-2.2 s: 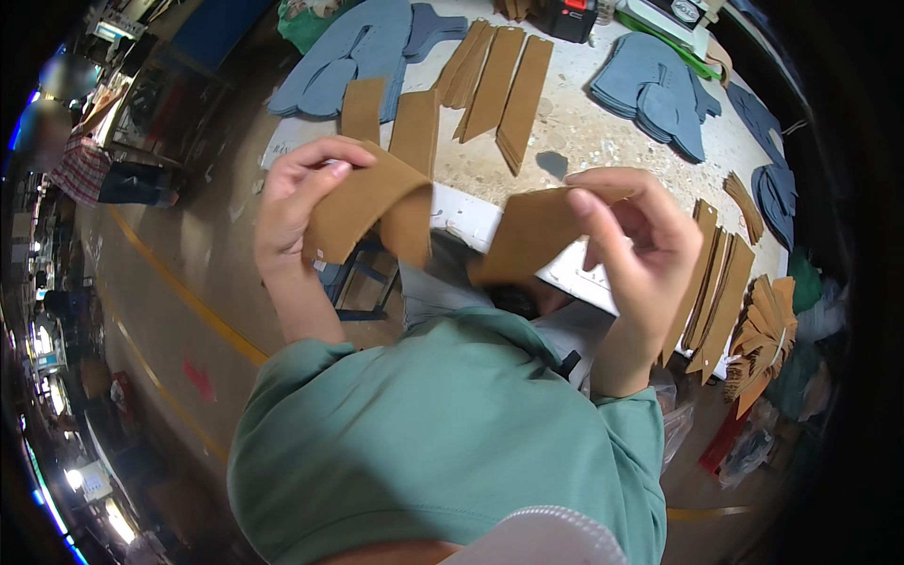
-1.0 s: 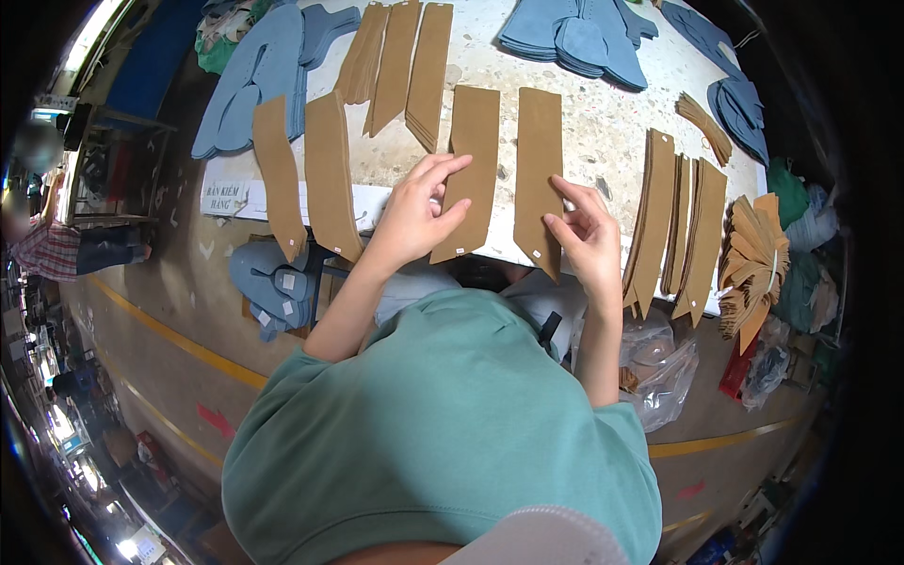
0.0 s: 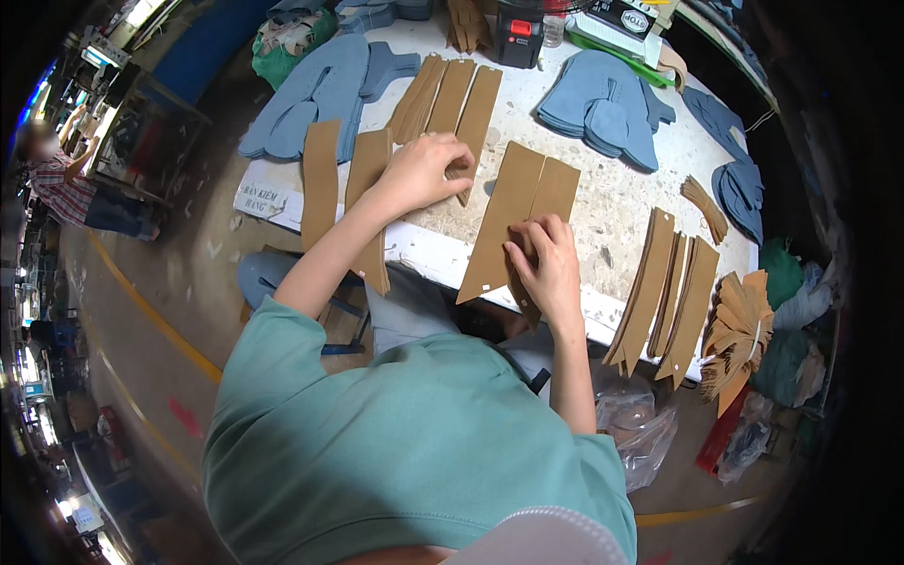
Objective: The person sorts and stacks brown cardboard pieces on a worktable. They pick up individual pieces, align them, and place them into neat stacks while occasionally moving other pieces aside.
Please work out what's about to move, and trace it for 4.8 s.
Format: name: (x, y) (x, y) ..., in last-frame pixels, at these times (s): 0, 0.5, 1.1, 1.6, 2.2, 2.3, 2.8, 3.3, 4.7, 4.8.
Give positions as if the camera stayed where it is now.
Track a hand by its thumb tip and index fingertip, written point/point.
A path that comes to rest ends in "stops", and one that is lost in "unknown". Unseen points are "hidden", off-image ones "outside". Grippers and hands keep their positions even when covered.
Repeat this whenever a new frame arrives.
medium brown strip: (477, 120) (483, 127) (572, 221) (580, 252) stops
medium brown strip: (449, 102) (449, 102) (449, 108) (448, 119) (532, 218) (584, 231) (599, 250) (607, 226) stops
thin brown strip: hidden hidden hidden hidden hidden hidden hidden (415, 95) (583, 233) (582, 232)
left hand: (469, 176)/(462, 162) (484, 193)/(475, 187) (442, 158)/(437, 141) (435, 124)/(436, 115) (532, 286)/(531, 255) (521, 286)/(533, 240) (494, 279)/(517, 244) (400, 115)/(383, 114) (396, 139)/(393, 135) (392, 124)/(390, 121)
right hand: (514, 248)/(520, 230) (522, 214)/(525, 202) (572, 241)/(576, 205) (574, 280)/(582, 257) (554, 250)/(550, 219) (594, 258)/(593, 227) (601, 262)/(614, 236) (575, 248)/(583, 228) (586, 262)/(594, 238) (584, 269)/(594, 244)

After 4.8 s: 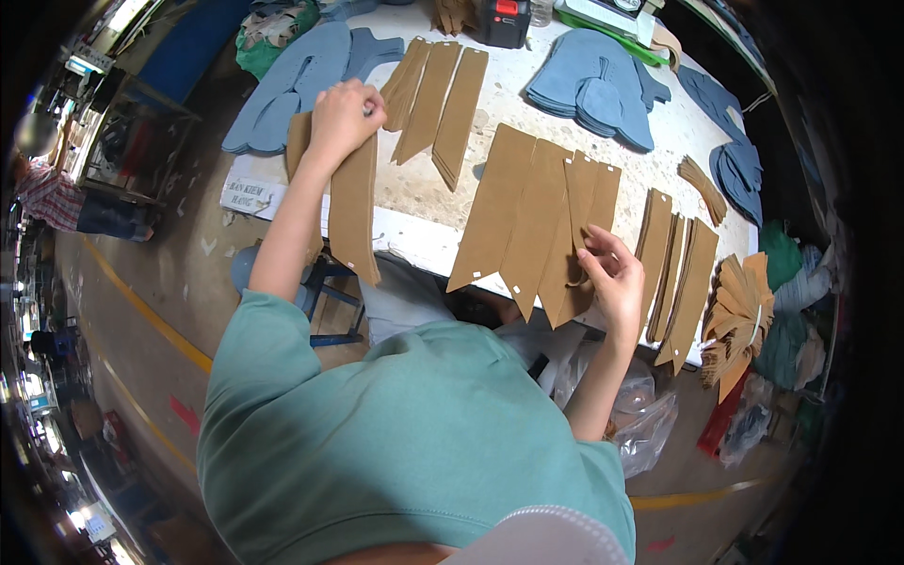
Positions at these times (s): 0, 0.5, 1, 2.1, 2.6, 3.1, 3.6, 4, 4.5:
thin brown strip: (576, 215) (553, 232) (549, 232) (559, 196) (622, 222) (701, 271) (674, 278) stops
thin brown strip: (398, 82) (496, 195) (497, 229) (548, 198) (619, 223) (701, 272) (675, 278) stops
left hand: (377, 110)/(374, 107) (526, 278)/(530, 269) (482, 164)/(471, 151) (561, 152)/(566, 139) (655, 157)/(660, 198) (673, 319)/(670, 341) (659, 349)/(657, 361) (579, 273)/(582, 274) (465, 212)/(458, 174)
right hand: (579, 253)/(589, 226) (558, 278)/(561, 257) (568, 187)/(580, 174) (586, 165)/(596, 143) (666, 193)/(670, 181) (737, 210)/(737, 203) (679, 211)/(683, 205) (657, 299)/(684, 280) (611, 271)/(642, 235)

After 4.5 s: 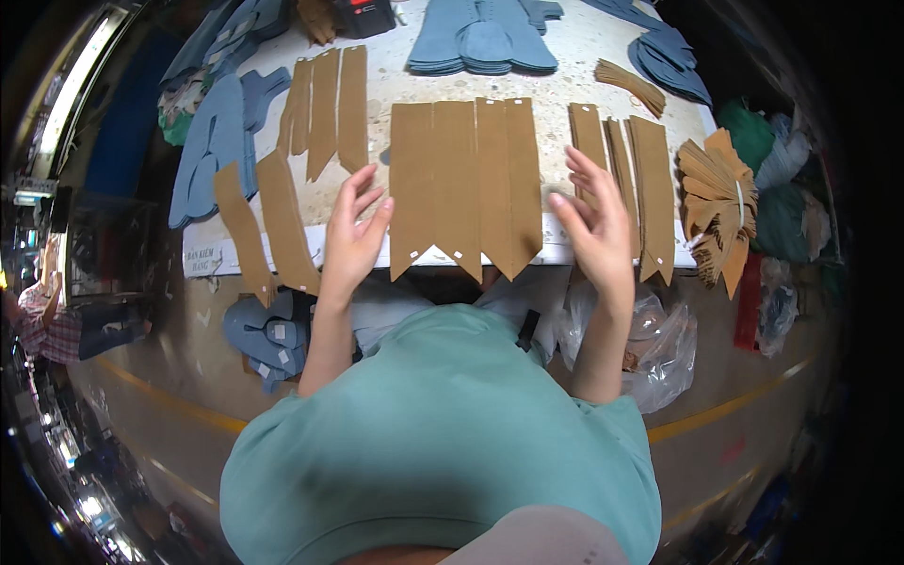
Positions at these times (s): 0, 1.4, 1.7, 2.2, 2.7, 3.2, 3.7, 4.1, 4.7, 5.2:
wide brown strip: (412, 184) (412, 184) (411, 187) (410, 185) (389, 177) (458, 178) (455, 180) (457, 181) (498, 167) (656, 190)
wide brown strip: (455, 184) (455, 184) (455, 184) (455, 184) (455, 184) (468, 259) hidden hidden hidden hidden
medium brown strip: (493, 184) (493, 184) (491, 172) (590, 172) (591, 186) stops
left hand: (387, 201)/(370, 168) (405, 195)/(408, 172) (403, 195)/(406, 172) (400, 197)/(403, 175) (378, 177)/(372, 140) (452, 190)/(442, 140) (446, 198)/(439, 156) (428, 200)/(424, 162) (433, 209)/(439, 181) (447, 214)/(455, 194)
right hand: (551, 202)/(570, 153) (520, 198)/(534, 157) (507, 189)/(516, 147) (604, 185)/(599, 147) (605, 201)/(609, 165) (480, 209)/(479, 177) (475, 229)/(470, 202) (497, 220)/(492, 188) (526, 185)/(505, 153) (672, 210)/(675, 183)

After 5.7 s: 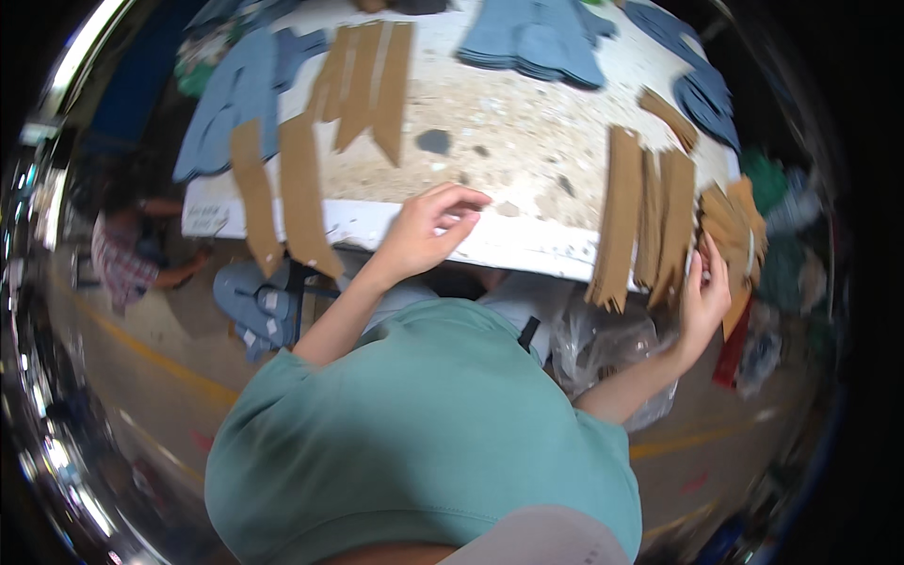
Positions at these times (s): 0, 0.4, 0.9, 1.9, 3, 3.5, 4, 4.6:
wide brown strip: (301, 195) (301, 195) (302, 189) (517, 162) (504, 183) (501, 181) (483, 176) (483, 171)
wide brown strip: (256, 195) (256, 195) (256, 195) (252, 179) (426, 164) (433, 188) (441, 164) (433, 171)
left hand: (473, 218)/(484, 202) (320, 179)/(310, 163) (307, 197)/(287, 186) (279, 216)/(244, 208) (420, 190)/(402, 144) (423, 214)/(432, 161) (427, 189)/(429, 136) (407, 135)/(394, 130)
right hand: (697, 253)/(706, 235) (495, 187)/(489, 168) (462, 192)/(453, 176) (537, 183)/(539, 139) (530, 215)/(528, 176) (533, 217)/(532, 174) (513, 212)/(511, 169) (525, 183)/(528, 154)

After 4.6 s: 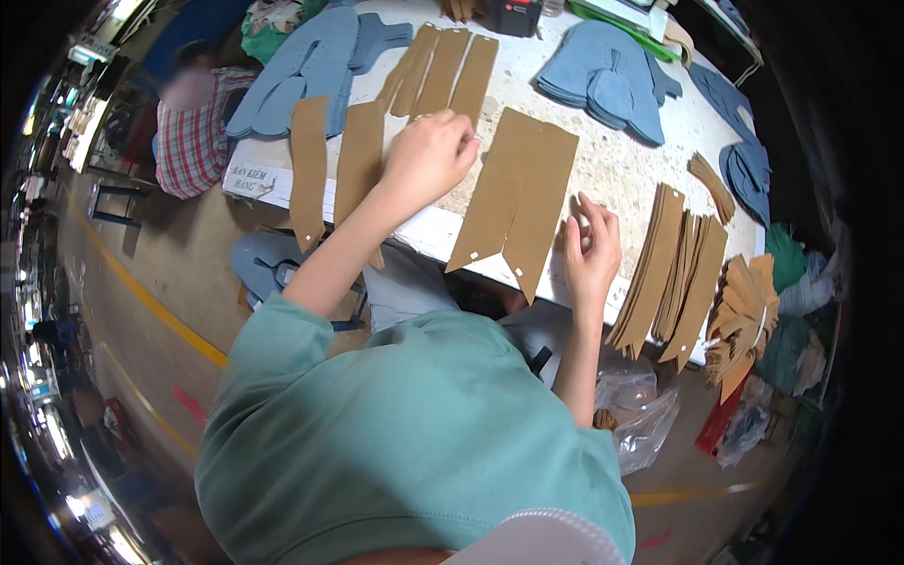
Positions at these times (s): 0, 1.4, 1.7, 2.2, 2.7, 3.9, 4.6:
medium brown strip: (472, 88) (508, 189) (582, 204) (603, 237) (611, 234) (605, 200) (605, 200)
medium brown strip: (441, 73) (444, 71) (442, 73) (479, 110) (577, 218) (586, 194) (586, 194)
thin brown strip: hidden hidden hidden hidden hidden (408, 57) (506, 190)
left hand: (474, 148)/(461, 141) (444, 120)/(418, 103) (437, 121)/(416, 93) (478, 119)/(482, 93) (550, 246)/(561, 223) (393, 85)/(383, 80) (426, 121)/(414, 112)
right hand: (572, 220)/(581, 193) (526, 210)/(520, 176) (582, 216)/(590, 183) (597, 252)/(610, 220) (603, 256)/(612, 224) (575, 224)/(582, 202) (526, 219)/(523, 205)

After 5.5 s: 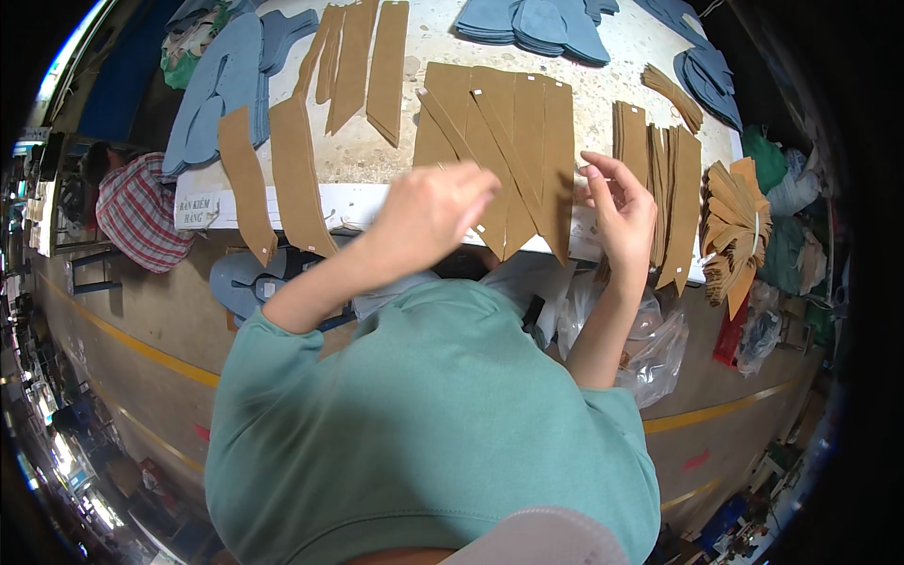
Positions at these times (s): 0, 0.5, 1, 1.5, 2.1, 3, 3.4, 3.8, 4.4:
thin brown strip: (510, 158) (509, 157) (507, 157) (520, 148) (793, 209) (695, 203) (700, 198) (700, 198) hidden
thin brown strip: (455, 141) (467, 176) (478, 160) (489, 150) (693, 130) (586, 145) (584, 152) (683, 205) (659, 191)
left hand: (484, 198)/(487, 187) (439, 114)/(418, 99) (464, 98)/(456, 87) (482, 73)/(489, 66) (664, 152)/(663, 176) (587, 136)/(615, 147) (590, 143)/(613, 156) (665, 232)/(673, 236) (662, 246)/(667, 250)
right hand: (589, 167)/(585, 155) (491, 101)/(497, 83) (486, 92)/(485, 83) (502, 86)/(502, 57) (743, 120)/(742, 103) (660, 198)/(665, 202) (653, 203)/(665, 189) (697, 195)/(670, 180) (660, 128)/(657, 115)

